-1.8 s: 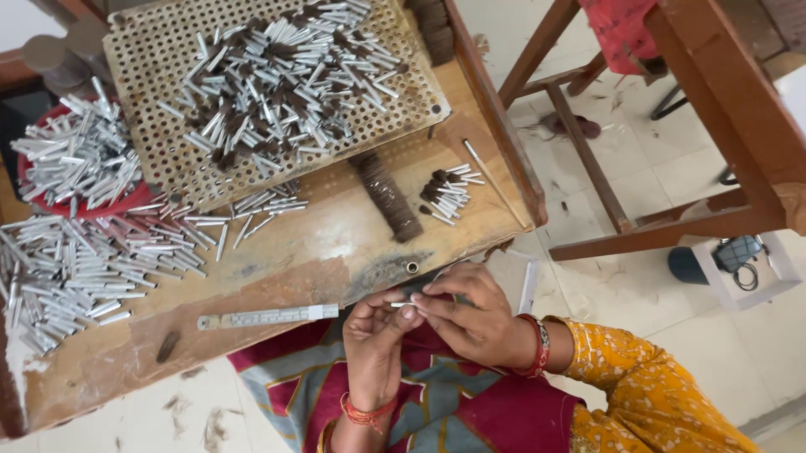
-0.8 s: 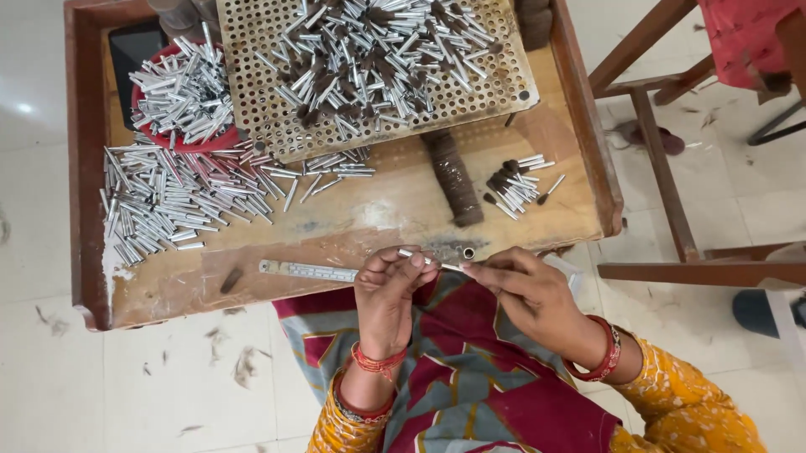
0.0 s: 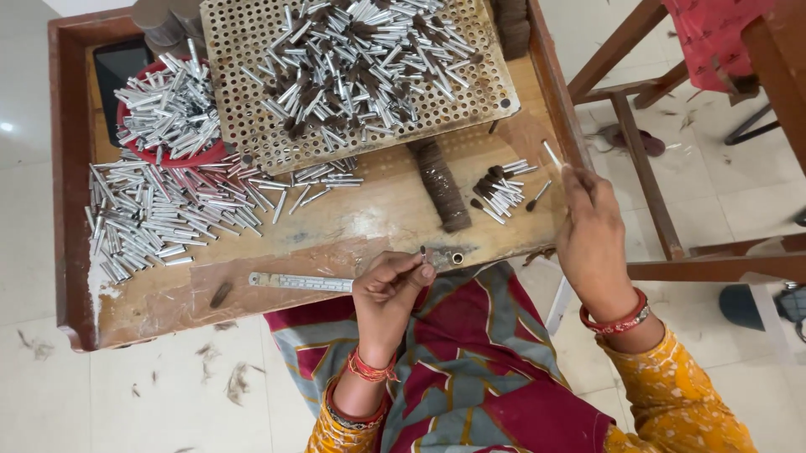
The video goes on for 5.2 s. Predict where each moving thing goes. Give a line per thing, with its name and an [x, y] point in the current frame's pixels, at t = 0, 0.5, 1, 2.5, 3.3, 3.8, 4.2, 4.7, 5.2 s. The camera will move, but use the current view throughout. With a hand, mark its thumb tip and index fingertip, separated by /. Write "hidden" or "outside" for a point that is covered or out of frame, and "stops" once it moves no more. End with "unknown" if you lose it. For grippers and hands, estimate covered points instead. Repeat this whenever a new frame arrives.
silver ferrule with brown bristles: [422, 255] [447, 267] [451, 271] [385, 278] [500, 179] hidden hidden hidden hidden
left hand: [424, 271]/[421, 259] [451, 286]/[448, 275] [457, 289]/[451, 277] [343, 287]/[339, 267] [371, 272]/[362, 256] [442, 207]/[438, 175] [412, 253]/[419, 206] [449, 209]/[443, 190] [457, 219]/[451, 194]
right hand: [575, 209]/[566, 174] [459, 274]/[453, 265] [456, 269]/[460, 265] [402, 290]/[385, 279] [506, 192]/[504, 179] [485, 246]/[473, 215] [502, 245]/[480, 184] [483, 233]/[463, 222] [475, 240]/[471, 226]

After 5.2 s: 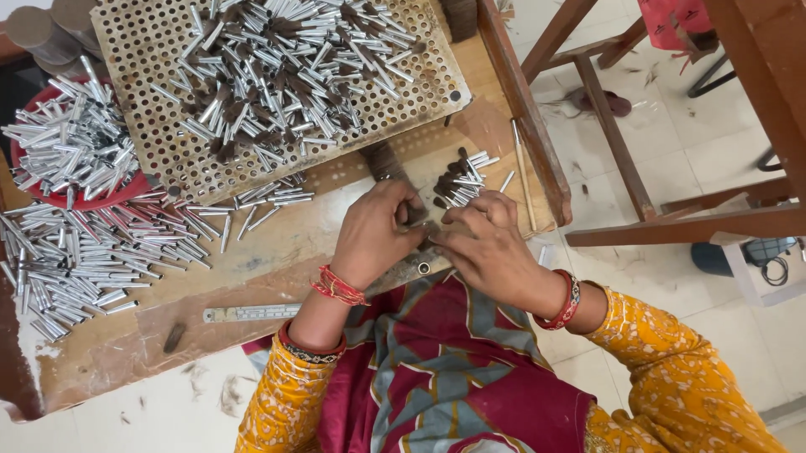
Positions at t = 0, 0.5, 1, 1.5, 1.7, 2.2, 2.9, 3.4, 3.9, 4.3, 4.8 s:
tuft of brown bristles: [428, 230] [427, 231] [399, 242] [418, 304] [434, 310] [437, 312] [436, 266] [434, 270] [429, 275] [432, 262] [436, 265]
left hand: [423, 232]/[413, 206] [420, 235]/[416, 213] [407, 240]/[393, 233] [425, 307]/[415, 288] [433, 310]/[433, 304] [436, 311]/[440, 310] [421, 277]/[420, 261] [421, 281]/[420, 267] [424, 289]/[403, 257] [414, 284]/[395, 240] [267, 230]/[262, 226]
right hand: [444, 252]/[438, 238] [443, 254]/[441, 248] [452, 272]/[443, 259] [459, 299]/[446, 286] [461, 316]/[450, 304] [452, 318]/[444, 307] [451, 268]/[444, 260] [444, 283]/[431, 255] [443, 299]/[428, 264] [443, 274]/[435, 257] [447, 274]/[439, 257]

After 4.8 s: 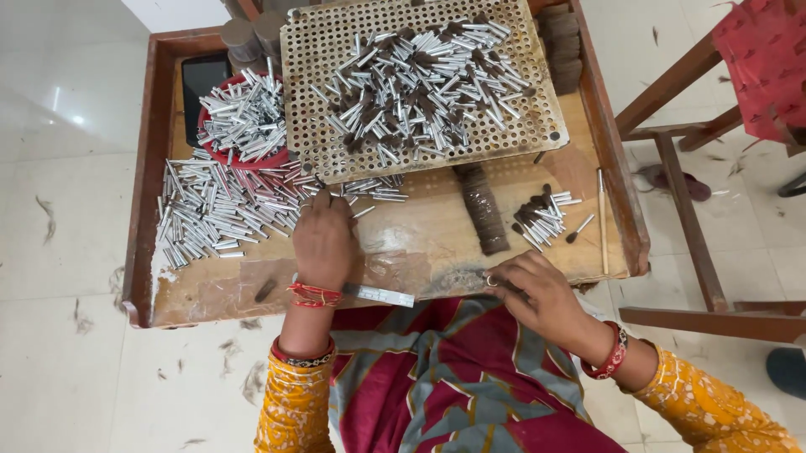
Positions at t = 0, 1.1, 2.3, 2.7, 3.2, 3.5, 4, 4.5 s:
tuft of brown bristles: [491, 279] [497, 275] [490, 275] [491, 274] [480, 294] [480, 307] [485, 307] [474, 316]
left hand: [348, 220]/[345, 216] [476, 292]/[463, 275] [482, 287]/[482, 272] [482, 288]/[480, 275] [472, 303]/[488, 305] [473, 312]/[484, 314] [463, 309]/[465, 306] [473, 320]/[472, 318]
right hand: [499, 290]/[495, 272] [496, 288]/[493, 269] [494, 286]/[487, 268] [492, 276]/[490, 271] [500, 301]/[493, 294] [496, 314]/[490, 306] [502, 319]/[496, 310] [494, 333]/[480, 312]

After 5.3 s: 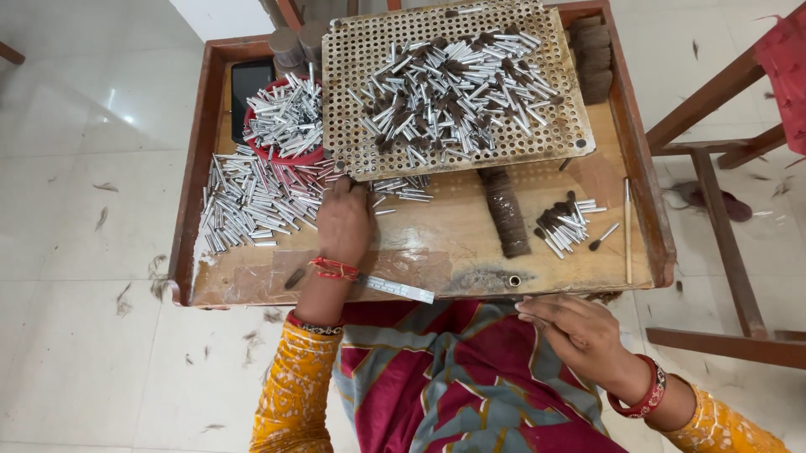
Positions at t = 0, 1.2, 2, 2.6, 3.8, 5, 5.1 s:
tuft of brown bristles: [518, 302] [512, 334] [496, 325] [497, 329] [496, 327] [494, 321] [500, 320]
silver metal ferrule tube: hidden [514, 338] [489, 324] [490, 327] [491, 326] stops
left hand: [370, 194]/[363, 194] [524, 352]/[518, 335] [479, 316]/[476, 312] [484, 321]/[483, 316] [486, 320]/[484, 316] [481, 321]/[476, 315] [480, 321]/[475, 314]
right hand: [539, 320]/[525, 305] [517, 327]/[515, 317] [514, 330]/[510, 318] [511, 334]/[509, 322] [512, 344]/[504, 315] [501, 354]/[504, 310] [502, 352]/[506, 308]

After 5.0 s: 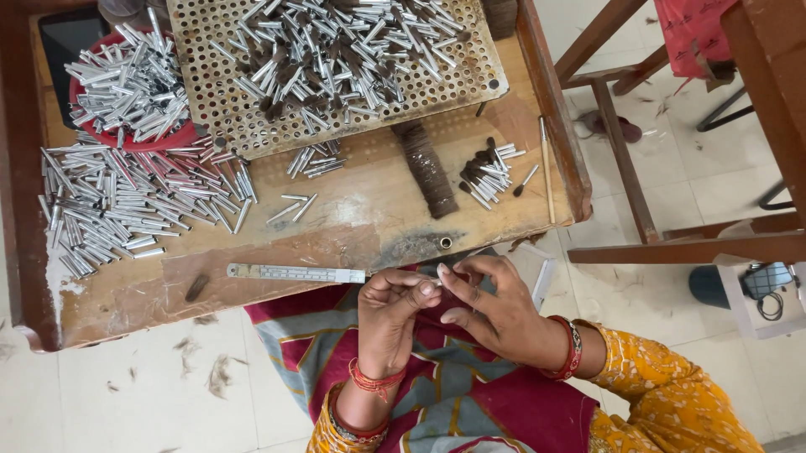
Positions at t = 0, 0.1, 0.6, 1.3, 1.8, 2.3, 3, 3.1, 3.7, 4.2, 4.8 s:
thin wooden stick with metal tip: [547, 170] [547, 170] [547, 170] [559, 167] [507, 265] [477, 284] [559, 173] [549, 179] stops
silver metal ferrule tube: [428, 286] [433, 283] [436, 289] [394, 268] [396, 258] [412, 266] [424, 257] [430, 263] [448, 272] [454, 284] [452, 291]
left hand: [425, 286]/[419, 280] [423, 286]/[418, 280] [427, 287]/[422, 281] [392, 274]/[390, 266] [392, 263]/[391, 256] [408, 270]/[406, 262] [426, 271]/[423, 257] [434, 274]/[431, 262] [448, 289]/[444, 281] [457, 298]/[454, 284] [455, 302]/[452, 290]
right hand: [448, 316]/[445, 273] [450, 313]/[447, 270] [455, 299]/[450, 271] [557, 182]/[568, 142] [510, 269]/[486, 242] [486, 296]/[455, 275] [565, 194]/[562, 153] [542, 196]/[540, 163] [455, 275]/[454, 268] [461, 278]/[464, 275] [459, 288]/[461, 283]

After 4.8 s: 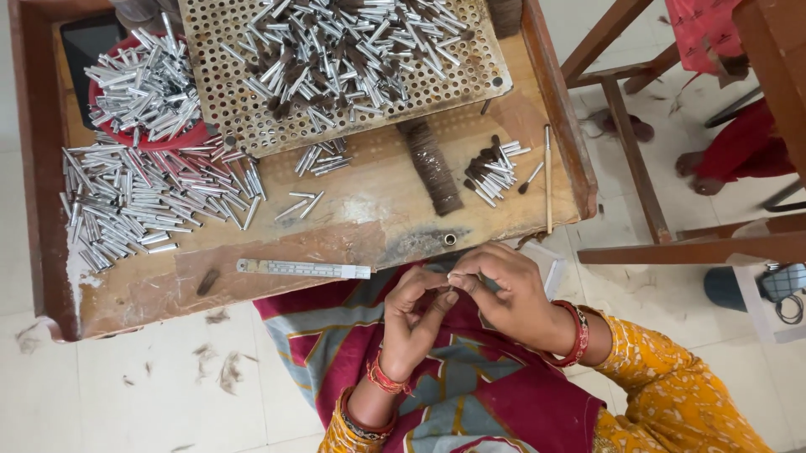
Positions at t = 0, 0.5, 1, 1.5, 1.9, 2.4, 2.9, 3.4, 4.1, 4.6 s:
silver metal ferrule tube: [451, 284] [423, 293] [384, 276] [381, 272] [391, 294] [414, 291] [426, 303] [438, 290] [486, 166] hidden
small bunch of bristled ferrules: [494, 169] [494, 169] [494, 169] [494, 169] [494, 169] [494, 169] [494, 169] [494, 169] [483, 161] [497, 129]
left hand: [454, 295]/[451, 283] [427, 317]/[431, 308] [353, 288]/[338, 272] [348, 284]/[335, 263] [394, 305]/[383, 290] [423, 306]/[417, 295] [435, 313]/[427, 306] [442, 304]/[435, 297] [355, 288]/[354, 273] [302, 305]/[304, 300]
right hand: [457, 280]/[459, 275] [429, 291]/[433, 286] [404, 287]/[384, 275] [397, 285]/[378, 273] [408, 300]/[404, 292] [421, 288]/[412, 278] [428, 299]/[432, 297] [445, 290]/[447, 286] [480, 197]/[486, 176] [525, 156]/[524, 145]

